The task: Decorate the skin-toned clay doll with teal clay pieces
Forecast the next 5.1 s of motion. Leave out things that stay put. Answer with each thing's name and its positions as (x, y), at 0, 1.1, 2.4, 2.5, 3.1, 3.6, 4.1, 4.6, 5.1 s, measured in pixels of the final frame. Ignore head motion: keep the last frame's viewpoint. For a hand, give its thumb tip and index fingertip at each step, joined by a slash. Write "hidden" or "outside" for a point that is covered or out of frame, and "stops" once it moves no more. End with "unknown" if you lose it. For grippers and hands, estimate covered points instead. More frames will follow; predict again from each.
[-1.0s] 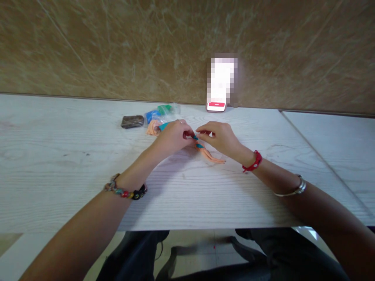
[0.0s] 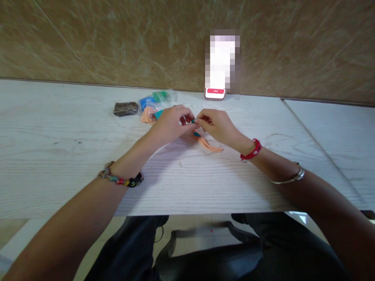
small teal clay bit: hidden (204, 115) (217, 96) (219, 103) (218, 127) (219, 127) hidden hidden hidden
tapered teal clay piece: (193, 122) (186, 119) (180, 116) (180, 118) hidden hidden hidden (184, 125) hidden
left hand: (197, 126)/(193, 123) (183, 124)/(180, 125) (179, 120)/(174, 122) (178, 123)/(174, 125) (184, 124)/(183, 122) (186, 122)/(185, 122) (190, 121)/(189, 122) (192, 123)/(192, 125) (190, 120)/(190, 121)
right hand: (196, 121)/(197, 126) (201, 114)/(204, 116) (217, 99)/(219, 100) (220, 107)/(223, 105) (220, 128)/(216, 129) (221, 126)/(217, 128) (223, 126)/(220, 130) (230, 131)/(224, 134) (229, 134)/(223, 132)

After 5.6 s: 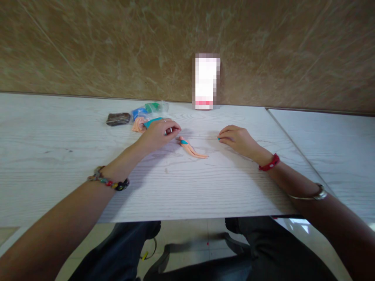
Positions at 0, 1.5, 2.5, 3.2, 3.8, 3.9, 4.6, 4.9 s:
small teal clay bit: (219, 138) (215, 140) hidden hidden (219, 146) (216, 146) (218, 144) (219, 143)
right hand: (219, 139)/(215, 140) (216, 147)/(209, 137) (217, 151)/(208, 142) (218, 154)/(207, 141) (219, 145)/(216, 147) (218, 145)/(216, 147) (235, 147)/(212, 145) (235, 146)/(213, 146)

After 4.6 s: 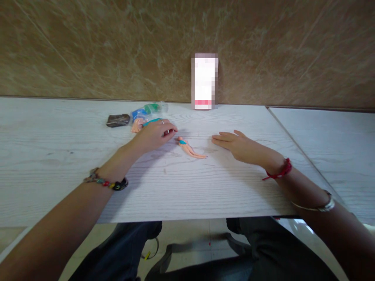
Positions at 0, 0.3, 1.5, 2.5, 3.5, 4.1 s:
small teal clay bit: (218, 144) (219, 143) (213, 144) (216, 142) (217, 147) (211, 141)
right hand: (235, 147)/(212, 145) (235, 146)/(213, 146) (217, 147)/(211, 145) (218, 147)/(211, 144) (219, 152)/(208, 146) (213, 141)/(209, 143)

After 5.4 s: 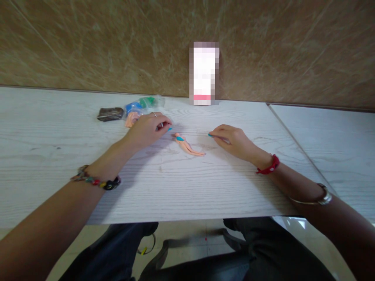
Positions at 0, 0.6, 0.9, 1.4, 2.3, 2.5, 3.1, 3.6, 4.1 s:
skin-toned clay doll with teal top: (186, 146) (186, 146) (186, 146) (186, 146) (186, 146) (186, 146) (186, 146) (186, 144) (198, 139)
small teal clay bit: (210, 135) (209, 137) (209, 138) (208, 137) (210, 137) (209, 138) (210, 139) (206, 144) (217, 130)
left hand: (168, 126)/(171, 126) (169, 126)/(171, 127) (170, 126)/(172, 128) (171, 127)/(172, 128) (171, 127)/(173, 128) (175, 129)/(175, 128) (181, 139)/(176, 135) (179, 143)/(173, 136) (191, 144)/(193, 138)
right hand: (216, 137)/(207, 136) (213, 143)/(208, 141) (213, 139)/(207, 136) (209, 137)/(207, 140) (210, 136)/(209, 137) (210, 139)/(209, 139) (210, 138)/(209, 141) (206, 145)/(206, 145) (217, 131)/(213, 131)

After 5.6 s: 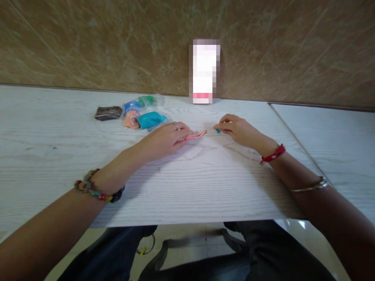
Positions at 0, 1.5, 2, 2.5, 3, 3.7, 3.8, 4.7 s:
small teal clay bit: (219, 131) (219, 140) (220, 140) (220, 141) (220, 141) (219, 141) stops
right hand: (222, 129)/(213, 131) (221, 136)/(217, 138) (228, 139)/(217, 143) (226, 140)/(218, 146) (223, 136)/(216, 136) (223, 143)/(220, 145) (223, 144)/(221, 146) (219, 141)/(217, 142)

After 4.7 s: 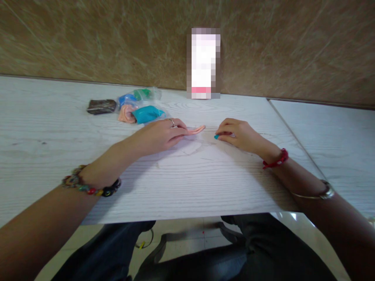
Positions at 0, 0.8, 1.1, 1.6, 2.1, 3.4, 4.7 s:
small teal clay bit: (216, 137) (220, 140) (221, 140) (199, 130) (192, 126) (212, 141) (211, 143)
left hand: (183, 136)/(192, 134) (181, 132)/(182, 124) (180, 137)/(178, 131) (183, 135)/(181, 129) (188, 136)/(186, 127) (180, 131)/(180, 122) (206, 151)/(210, 145)
right hand: (218, 137)/(216, 138) (225, 137)/(222, 135) (222, 141)/(221, 142) (197, 135)/(200, 127) (188, 128)/(195, 126) (213, 142)/(212, 140) (213, 142)/(209, 144)

